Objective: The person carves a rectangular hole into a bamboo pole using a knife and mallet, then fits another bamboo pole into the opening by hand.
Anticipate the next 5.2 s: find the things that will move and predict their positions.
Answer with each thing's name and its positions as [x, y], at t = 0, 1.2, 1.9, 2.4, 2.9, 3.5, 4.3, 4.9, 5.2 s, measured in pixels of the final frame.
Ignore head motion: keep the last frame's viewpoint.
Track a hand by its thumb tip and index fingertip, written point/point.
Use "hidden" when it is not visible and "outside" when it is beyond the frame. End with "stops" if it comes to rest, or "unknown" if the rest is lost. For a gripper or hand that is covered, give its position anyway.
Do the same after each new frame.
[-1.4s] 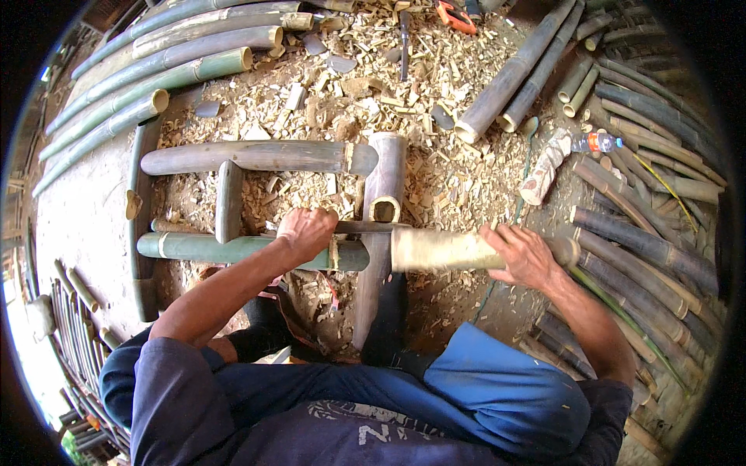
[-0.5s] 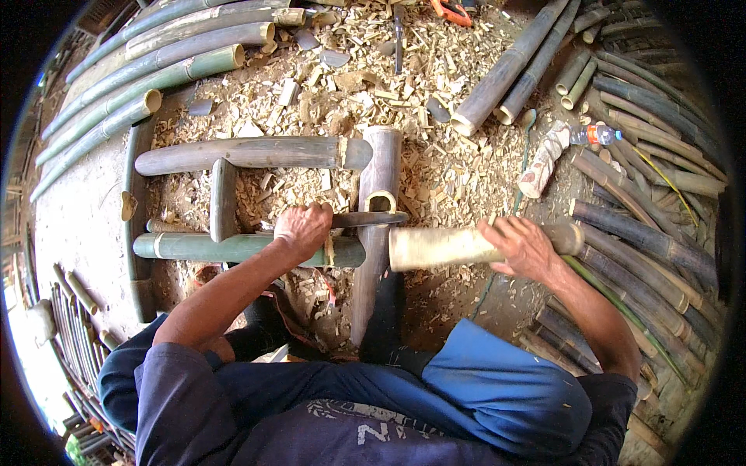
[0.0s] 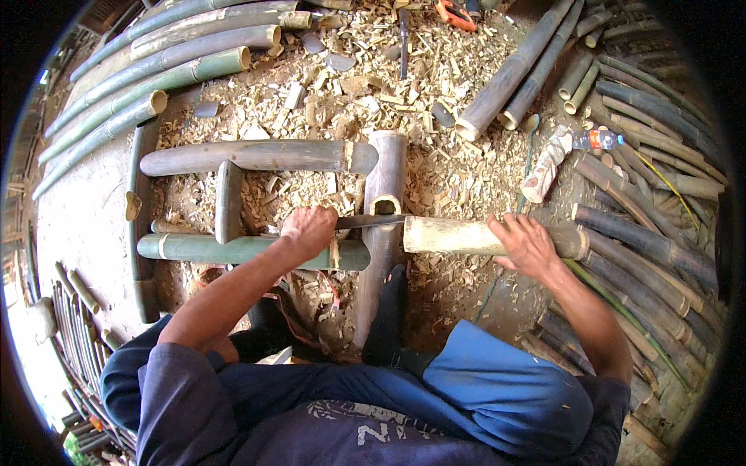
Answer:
pale wooden club mallet: [490, 238] [441, 220] [436, 210] [459, 213] [432, 230] [426, 231] [426, 199] [422, 232] [422, 216]
straight knife with dark handle: [347, 221] [333, 189] [332, 193] [321, 222] [320, 224] [321, 221] [312, 204] [319, 198] [316, 220]
left hand: [323, 227]/[321, 220] [331, 197]/[305, 192] [330, 201]/[299, 193] [313, 230]/[314, 210] [298, 227]/[299, 223] [300, 225]/[302, 217] [315, 220]/[318, 205] [322, 206]/[293, 199] [302, 232]/[322, 200]
right hand: [498, 258]/[491, 218] [437, 261]/[462, 208] [424, 253]/[449, 204] [452, 246]/[477, 196] [450, 248]/[424, 208] [440, 246]/[418, 210] [437, 223]/[431, 173] [425, 261]/[435, 221] [431, 253]/[436, 195]

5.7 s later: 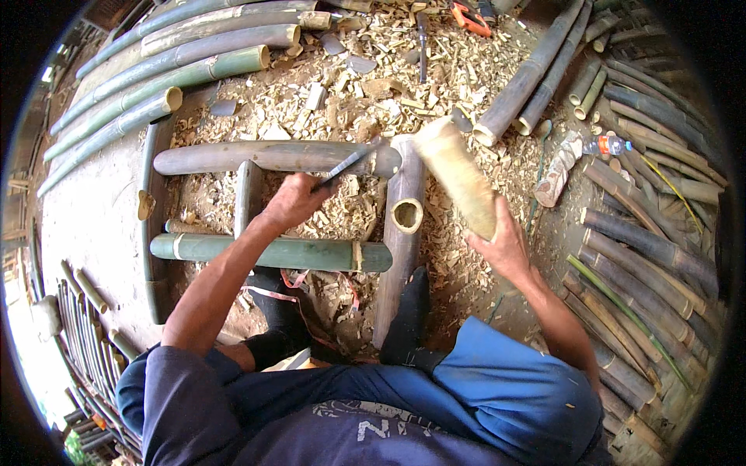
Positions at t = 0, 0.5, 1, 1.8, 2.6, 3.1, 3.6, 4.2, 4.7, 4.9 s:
pale wooden club mallet: [476, 200] [506, 249] stops
straight knife with dark handle: [336, 171] [435, 170] [504, 208] [479, 198] stops
curved carving knife with black-wrapped handle: hidden hidden hidden hidden hidden hidden hidden [438, 254] [459, 230] [457, 204]
left hand: [333, 191]/[321, 196] [443, 187]/[428, 176] [354, 151]/[350, 131] [328, 137]/[333, 120] [172, 216]/[179, 216] [173, 232]/[181, 234] [218, 127]/[223, 118] [450, 310]/[498, 284] [472, 248]/[500, 215] [464, 208]/[469, 153]
right hand: [467, 233]/[490, 198] [481, 237]/[512, 218] [481, 216]/[483, 216] [474, 346]/[481, 345] [423, 348]/[440, 338] [448, 336]/[460, 330] [505, 333]/[500, 324] [436, 261]/[434, 250] [462, 223]/[463, 212] [452, 205]/[450, 189]

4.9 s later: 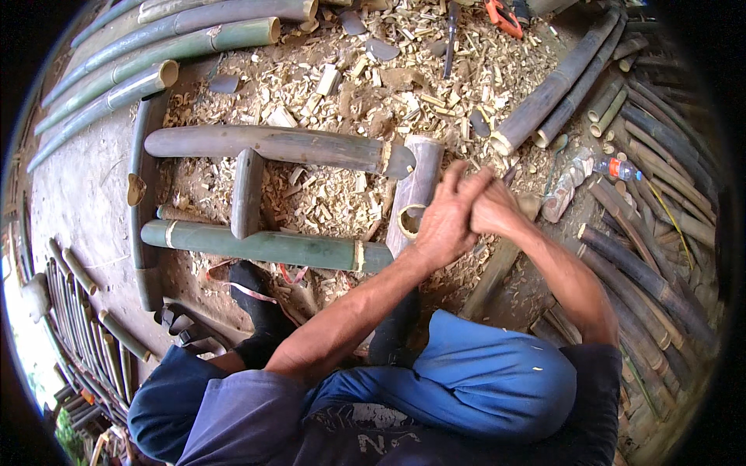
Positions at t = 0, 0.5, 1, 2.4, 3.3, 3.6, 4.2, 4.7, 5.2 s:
curved carving knife with black-wrapped handle: [464, 213] [455, 241] [444, 241] [406, 290] [404, 291] [351, 268] [351, 258] stops
left hand: [471, 220]/[487, 167] [474, 249]/[480, 188] [456, 271]/[475, 227] [406, 318]/[388, 304] [413, 319]/[388, 297] [358, 292]/[338, 276] [348, 278]/[330, 271] [346, 285]/[329, 263] [350, 271]/[338, 253]
right hand: [458, 211]/[458, 193] [466, 245]/[457, 223] [438, 250]/[433, 232] [412, 245]/[405, 254] [417, 247]/[408, 262] [381, 229]/[374, 238] [389, 228]/[380, 228] [381, 230]/[373, 232] [384, 233]/[375, 228]

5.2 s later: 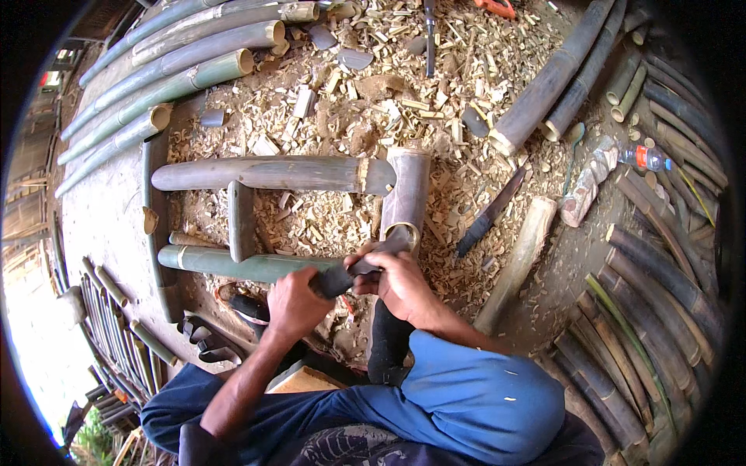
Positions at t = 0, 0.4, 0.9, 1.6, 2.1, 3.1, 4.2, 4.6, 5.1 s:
curved carving knife with black-wrapped handle: [336, 278] [383, 248] [359, 239] [381, 243] [344, 260] [352, 295] [409, 309] [342, 271] [379, 295]
left hand: [333, 294]/[323, 276] [354, 244]/[354, 236] [334, 236]/[333, 235] [354, 242]/[356, 234] [323, 274]/[311, 269] [331, 314]/[323, 301] [419, 337]/[392, 328] [332, 292]/[321, 275] [358, 328]/[342, 316]
right hand: [372, 254]/[362, 249] [401, 241]/[397, 230] [393, 237]/[385, 228] [400, 235]/[392, 227] [383, 242]/[370, 240] [384, 266]/[373, 270] [412, 268]/[407, 282] [380, 241]/[368, 245] [382, 265]/[366, 268]

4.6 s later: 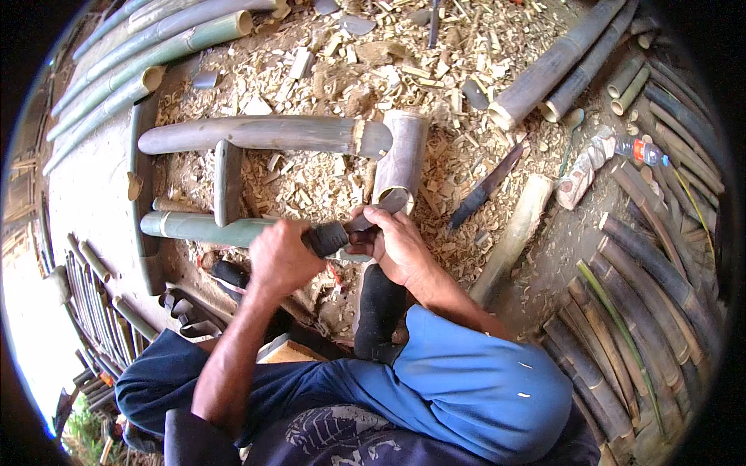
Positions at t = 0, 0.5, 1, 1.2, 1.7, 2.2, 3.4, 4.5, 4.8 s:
curved carving knife with black-wrapped handle: [330, 238] [369, 264] [448, 218] [434, 181] [447, 218] [412, 153] [439, 231] [411, 273] [341, 277]
left hand: [319, 259]/[308, 242] [347, 298]/[330, 285] [453, 235]/[502, 204] [440, 196]/[450, 131] [462, 247]/[497, 218] [423, 169]/[369, 110] [463, 251]/[476, 190] [407, 292]/[414, 218] [325, 301]/[318, 260]
right hand: [371, 206]/[358, 211] [373, 232]/[356, 236] [451, 221]/[457, 203] [433, 179]/[431, 171] [457, 209]/[462, 205] [407, 159]/[412, 158] [450, 243]/[439, 224] [403, 243]/[389, 246] [372, 251]/[356, 254]

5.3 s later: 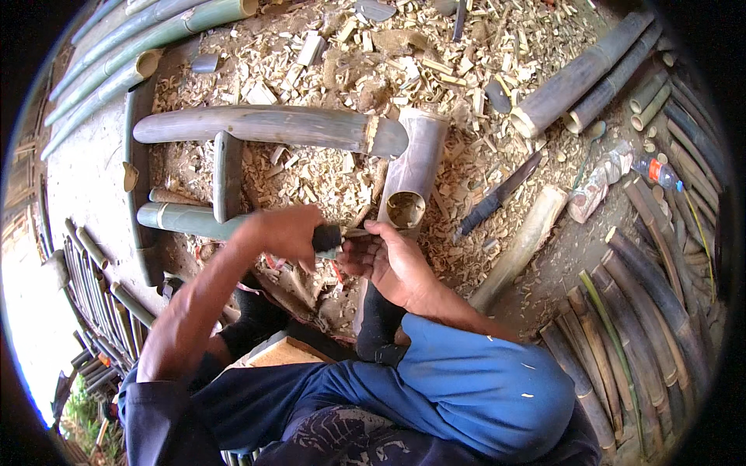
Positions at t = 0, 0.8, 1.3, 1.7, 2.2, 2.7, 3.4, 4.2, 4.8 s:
curved carving knife with black-wrapped handle: [328, 238] [341, 246] [395, 283] [330, 228] [343, 244] [383, 214] [460, 241] [463, 234] [445, 184]
left hand: [311, 274]/[311, 250] [314, 263]/[312, 243] [405, 309]/[382, 287] [309, 246]/[306, 225] [341, 269]/[326, 250] [364, 220]/[359, 213] [459, 268]/[508, 244] [467, 265]/[501, 244] [457, 193]/[457, 125]
right hand: [371, 223]/[353, 234] [385, 233]/[363, 236] [406, 244]/[397, 259] [374, 213]/[358, 210] [376, 214]/[367, 217] [405, 201]/[392, 194] [448, 223]/[458, 213] [472, 212]/[476, 203] [450, 179]/[446, 165]

